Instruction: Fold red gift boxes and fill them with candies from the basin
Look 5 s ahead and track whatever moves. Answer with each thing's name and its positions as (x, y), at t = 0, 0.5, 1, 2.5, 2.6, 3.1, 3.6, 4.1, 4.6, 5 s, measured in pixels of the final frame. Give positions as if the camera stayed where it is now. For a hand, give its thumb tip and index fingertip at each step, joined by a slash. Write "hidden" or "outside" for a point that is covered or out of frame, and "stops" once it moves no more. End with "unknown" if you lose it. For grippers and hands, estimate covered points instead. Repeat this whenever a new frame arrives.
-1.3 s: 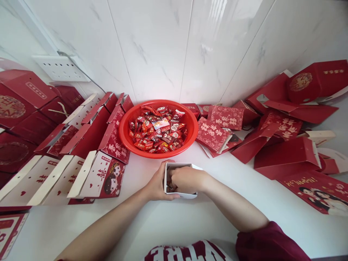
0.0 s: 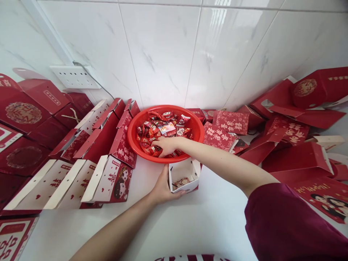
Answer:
orange-red wrapped candy: hidden (166, 145) (186, 147) (184, 173) stops
dark red wrapped candy: hidden hidden hidden hidden (172, 143) (185, 143) (205, 136) (198, 159) (199, 185) (199, 185)
right hand: (160, 158)/(151, 147) (164, 150)/(166, 150) (187, 154)/(189, 158) (172, 150)/(166, 149) (172, 150)/(168, 149) (181, 150)/(178, 142) (203, 139)/(202, 134) (193, 172)/(185, 158) (194, 169)/(184, 166) (216, 163)/(209, 158)

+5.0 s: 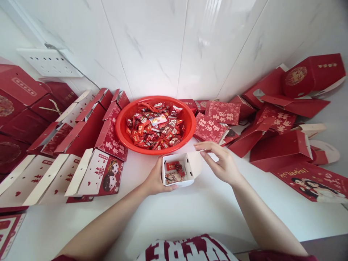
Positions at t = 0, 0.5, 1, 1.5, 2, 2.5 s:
small red gift box with rope handle: (178, 170) (178, 178) (176, 184) (175, 186) (177, 185) (174, 188)
left hand: (178, 189)/(172, 158) (178, 201)/(162, 157) (155, 187)/(162, 165) (152, 185)/(169, 183) (162, 188)/(168, 184) (157, 182)/(162, 184)
right hand: (203, 154)/(197, 150) (196, 183)/(194, 153) (194, 194)/(196, 151) (193, 183)/(187, 164) (193, 192)/(185, 175) (196, 197)/(182, 182)

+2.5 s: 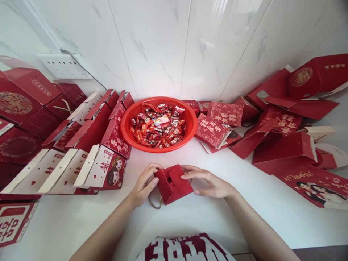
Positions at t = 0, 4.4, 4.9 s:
red double-happiness gift bag: (14, 221) outside outside
left hand: (157, 178)/(162, 180) (10, 243)/outside (3, 237)/outside
right hand: (194, 194)/(182, 179) (182, 194)/(174, 191) (182, 193)/(174, 191)

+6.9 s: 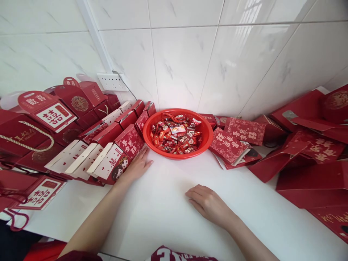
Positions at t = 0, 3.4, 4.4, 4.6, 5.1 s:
left hand: (152, 161)/(150, 149) (146, 116)/(151, 119) (191, 190)/(198, 180) (189, 189)/(197, 177) (189, 188)/(196, 179)
right hand: (193, 200)/(186, 197) (193, 185)/(191, 169) (309, 149)/(303, 138) (308, 151)/(299, 137) (313, 147)/(312, 144)

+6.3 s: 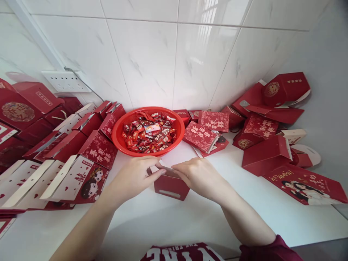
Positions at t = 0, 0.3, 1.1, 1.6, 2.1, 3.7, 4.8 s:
red gift box with slot handle: (172, 183) (166, 173) (163, 170) (164, 171) (166, 170) (170, 173) (168, 171)
pink and white candy packet: (152, 128) (152, 128) (152, 128) (149, 125) (158, 137) hidden hidden
left hand: (165, 171)/(163, 171) (161, 166)/(166, 172) (153, 167)/(168, 155) (152, 166)/(169, 156) (156, 169)/(167, 157) (163, 172)/(167, 164) (162, 171)/(169, 155)
right hand: (174, 170)/(180, 178) (169, 161)/(169, 166) (159, 126)/(159, 131) (151, 127)/(151, 128) (158, 132)/(157, 135) (165, 169)/(161, 168) (158, 153)/(153, 152)

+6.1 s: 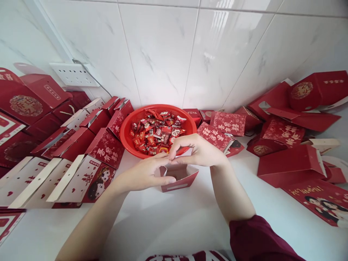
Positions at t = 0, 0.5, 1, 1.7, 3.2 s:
small red wrapped candy: (168, 158) (170, 174) (170, 174) (170, 174) hidden
left hand: (176, 179)/(182, 163) (176, 181)/(183, 165) (176, 180)/(186, 162) (175, 183)/(182, 164) (169, 170)/(175, 146)
right hand: (175, 163)/(172, 161) (165, 144)/(161, 148) unknown

